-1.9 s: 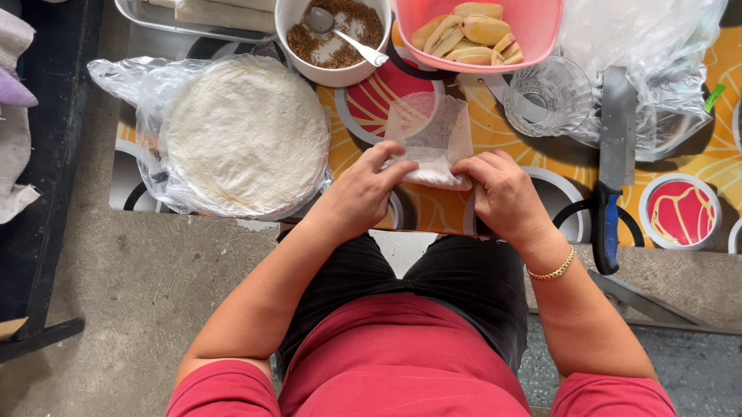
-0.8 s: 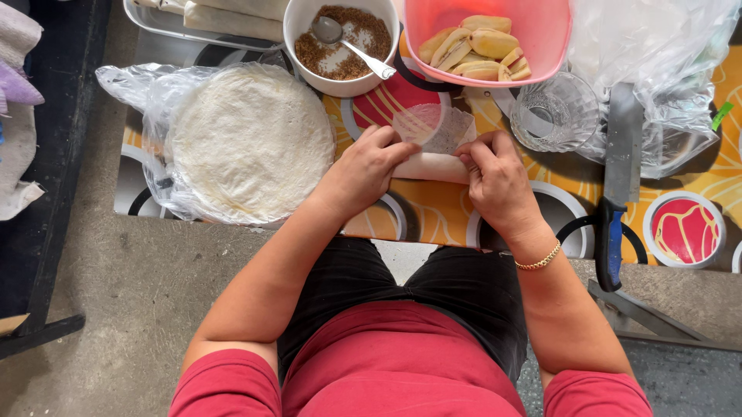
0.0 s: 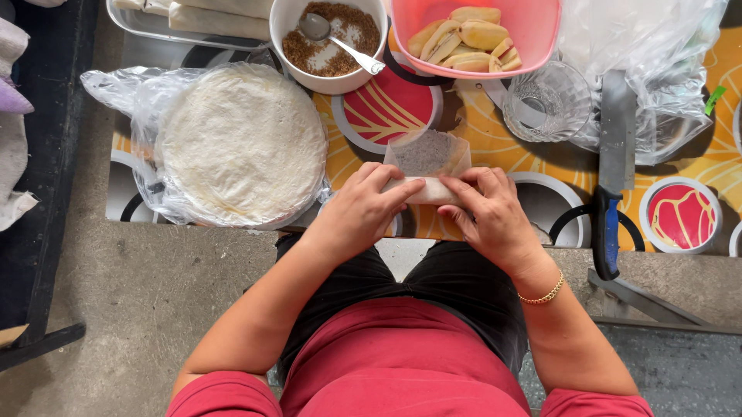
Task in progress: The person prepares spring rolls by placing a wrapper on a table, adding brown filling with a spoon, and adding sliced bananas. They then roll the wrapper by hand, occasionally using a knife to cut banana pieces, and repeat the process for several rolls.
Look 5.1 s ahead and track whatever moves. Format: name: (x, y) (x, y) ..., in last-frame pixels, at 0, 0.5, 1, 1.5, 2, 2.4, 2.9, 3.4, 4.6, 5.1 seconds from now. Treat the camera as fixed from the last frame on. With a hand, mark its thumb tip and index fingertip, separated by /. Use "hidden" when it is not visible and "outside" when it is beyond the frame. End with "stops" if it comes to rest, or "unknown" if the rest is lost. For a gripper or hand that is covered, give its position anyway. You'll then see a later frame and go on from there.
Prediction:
rolled spring roll: (427, 189) (430, 189) (420, 188) (405, 186) (425, 191) (427, 171) (426, 167) (427, 156) (314, 107) outside
left hand: (403, 208)/(423, 180) (409, 206)/(411, 179) (407, 209)/(407, 178) (406, 210)/(405, 179) (393, 209)/(407, 179) (392, 166)/(391, 153) (394, 185)/(401, 156) (397, 150)/(397, 138) (290, 114)/(311, 98) outside
right hand: (442, 210)/(444, 176) (500, 133)/(524, 96) (432, 197)/(436, 126) (392, 199)/(388, 129) (447, 213)/(452, 174) (465, 164)/(464, 160) (451, 188)/(449, 162) (460, 151)/(459, 140) (437, 161)/(445, 127) (432, 170)/(432, 161)

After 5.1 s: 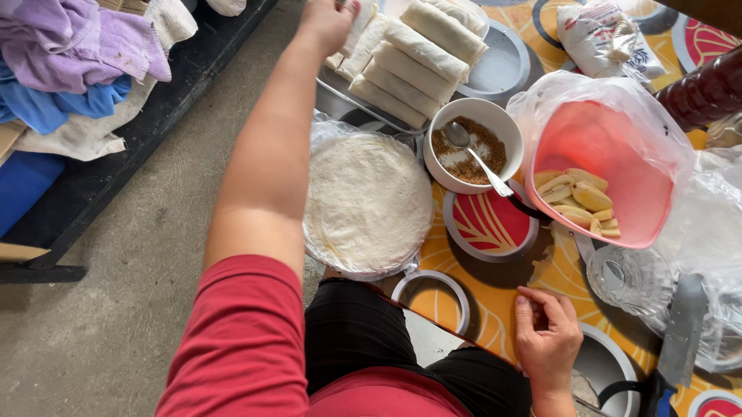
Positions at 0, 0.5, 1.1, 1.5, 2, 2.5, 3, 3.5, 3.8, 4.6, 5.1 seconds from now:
thin round wrapper: (366, 202) (366, 202) (366, 202) (365, 196) (365, 193) (361, 194) (346, 189) (240, 199) (445, 348) (561, 282) (529, 283)
right hand: (521, 297)/(524, 289) (523, 295)/(524, 288) (479, 277)/(478, 267) (431, 234)/(435, 225) (431, 228)/(444, 214) (430, 228)/(434, 219) (414, 229)/(427, 218) (440, 244)/(444, 224) (500, 340)/(489, 298) (592, 337)/(598, 329) (549, 344)/(545, 328)

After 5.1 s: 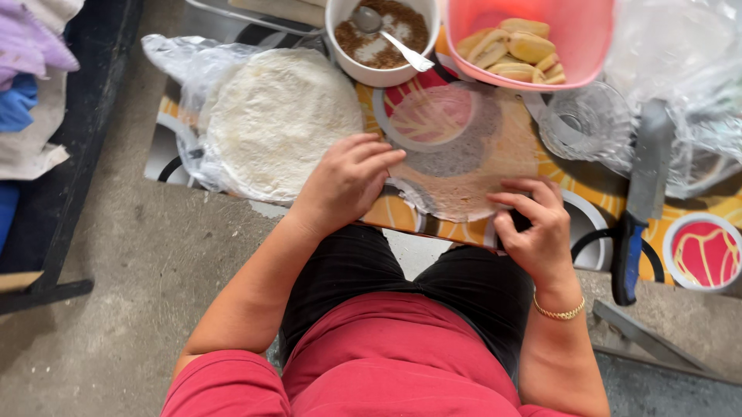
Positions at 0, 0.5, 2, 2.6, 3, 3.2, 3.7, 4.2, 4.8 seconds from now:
thin round wrapper: (284, 123) (284, 123) (284, 123) (284, 123) (281, 118) (277, 116) (285, 113) (302, 109) (483, 39)
left hand: (382, 176)/(396, 156) (335, 152)/(329, 150) (318, 158)/(316, 154) (229, 178)/(212, 151) (243, 183)/(220, 159) (240, 184)/(231, 168) (256, 170)/(241, 166) (288, 159)/(286, 160) (324, 177)/(284, 153)
right hand: (503, 210)/(495, 195) (407, 180)/(398, 171) (350, 172)/(347, 166) (317, 185)/(311, 181) (254, 185)/(252, 171) (256, 174)/(255, 166) (279, 133)/(280, 132) (325, 52)/(320, 59) outside

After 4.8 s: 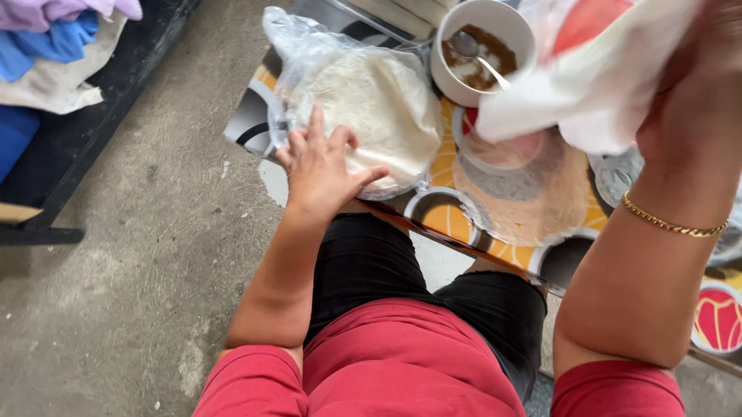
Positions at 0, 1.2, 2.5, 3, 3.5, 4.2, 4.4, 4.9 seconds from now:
thin round wrapper: (591, 81) (509, 197) (489, 213) (503, 219) stops
metal spoon: (482, 61) (482, 61) (477, 53) (515, 60) (473, 80) (539, 159) (542, 215) (560, 235)
left hand: (389, 173)/(354, 143) (479, 181)/(479, 158) (460, 258)/(493, 209) (454, 245)/(489, 214) (462, 242)/(481, 222) (463, 239)/(476, 233) (465, 242)/(478, 233) (470, 247)/(480, 236)
right hand: (640, 27)/(627, 34) (571, 218)/(587, 202) (492, 67)/(488, 68) (532, 76)/(533, 78) (486, 91)/(480, 83) (566, 179)/(565, 163) (566, 231)/(562, 216) (586, 255)/(584, 240)

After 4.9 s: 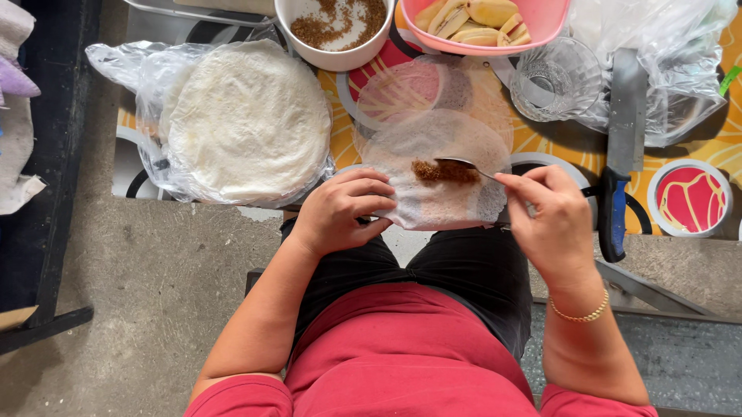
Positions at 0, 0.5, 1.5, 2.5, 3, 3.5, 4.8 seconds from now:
metal spoon: (482, 174) (469, 169) (348, 20) stops
banana slice: hidden hidden hidden (462, 38) (428, 169) (415, 176) (415, 176)
left hand: (387, 221)/(391, 206) (385, 221)/(390, 203) (435, 30)/(440, 10) (462, 40)/(482, 23) (421, 184)/(444, 162) (420, 126)/(435, 107) (439, 23)/(446, 12)
right hand: (506, 189)/(498, 174) (489, 178)/(481, 162) (565, 172)/(582, 151) (590, 206)/(626, 189) (591, 208)/(622, 193) (592, 206)/(631, 188) (583, 202)/(625, 182)

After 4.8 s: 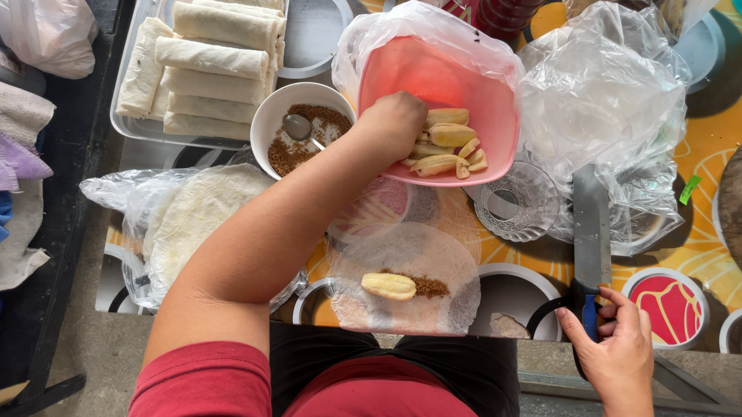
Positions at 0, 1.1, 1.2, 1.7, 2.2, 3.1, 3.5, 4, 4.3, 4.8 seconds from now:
banana slice: hidden (421, 140) (423, 152) (453, 249) (444, 278) (415, 280) (426, 314) (383, 305) (362, 308) (345, 311)
knife with blue and black handle: (591, 264) (618, 300) (649, 325) (540, 353) (514, 363) (615, 308) (591, 317) stops
left hand: (406, 134)/(413, 123) (431, 142)/(437, 121) (431, 155)/(441, 133) (447, 272)/(472, 229) (431, 306)/(461, 267) (423, 286)/(431, 275) (431, 325)/(437, 311) (395, 293)/(413, 273) (370, 299)/(381, 278) (351, 305)/(353, 295)
right hand: (559, 314)/(602, 292) (625, 362)/(636, 349) (650, 391)/(656, 375) (556, 413)/(577, 371) outside/(555, 380) (594, 359)/(628, 346) (468, 346)/(475, 314) (426, 318)/(433, 311) (425, 319)/(429, 296) (431, 297)/(432, 287)

